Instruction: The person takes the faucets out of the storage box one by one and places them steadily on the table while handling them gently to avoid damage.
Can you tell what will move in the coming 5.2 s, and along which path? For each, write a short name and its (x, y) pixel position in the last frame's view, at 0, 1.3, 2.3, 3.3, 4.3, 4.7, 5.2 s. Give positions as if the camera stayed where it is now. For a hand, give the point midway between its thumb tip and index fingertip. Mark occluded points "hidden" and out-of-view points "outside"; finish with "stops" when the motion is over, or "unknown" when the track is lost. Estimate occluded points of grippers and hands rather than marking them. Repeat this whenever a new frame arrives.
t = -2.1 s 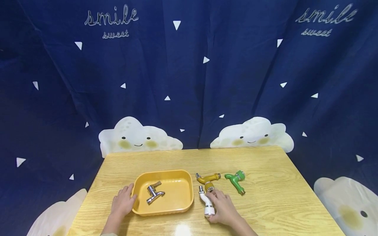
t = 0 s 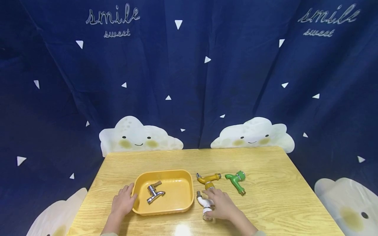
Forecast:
right hand: (205, 202) (161, 186) (155, 194) (153, 198) (154, 198) (155, 199) (158, 199)

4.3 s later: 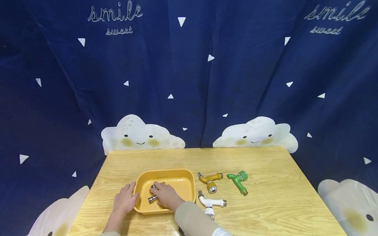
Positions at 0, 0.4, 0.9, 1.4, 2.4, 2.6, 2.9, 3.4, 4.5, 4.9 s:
chrome metal faucet: (155, 193) (158, 196) (161, 197) (163, 198) (165, 187) (169, 185) (177, 182) (195, 183) (229, 197) (234, 200)
right hand: (156, 197) (157, 198) (160, 198) (164, 201) (165, 190) (168, 186) (175, 183) (193, 183) (227, 196) (232, 200)

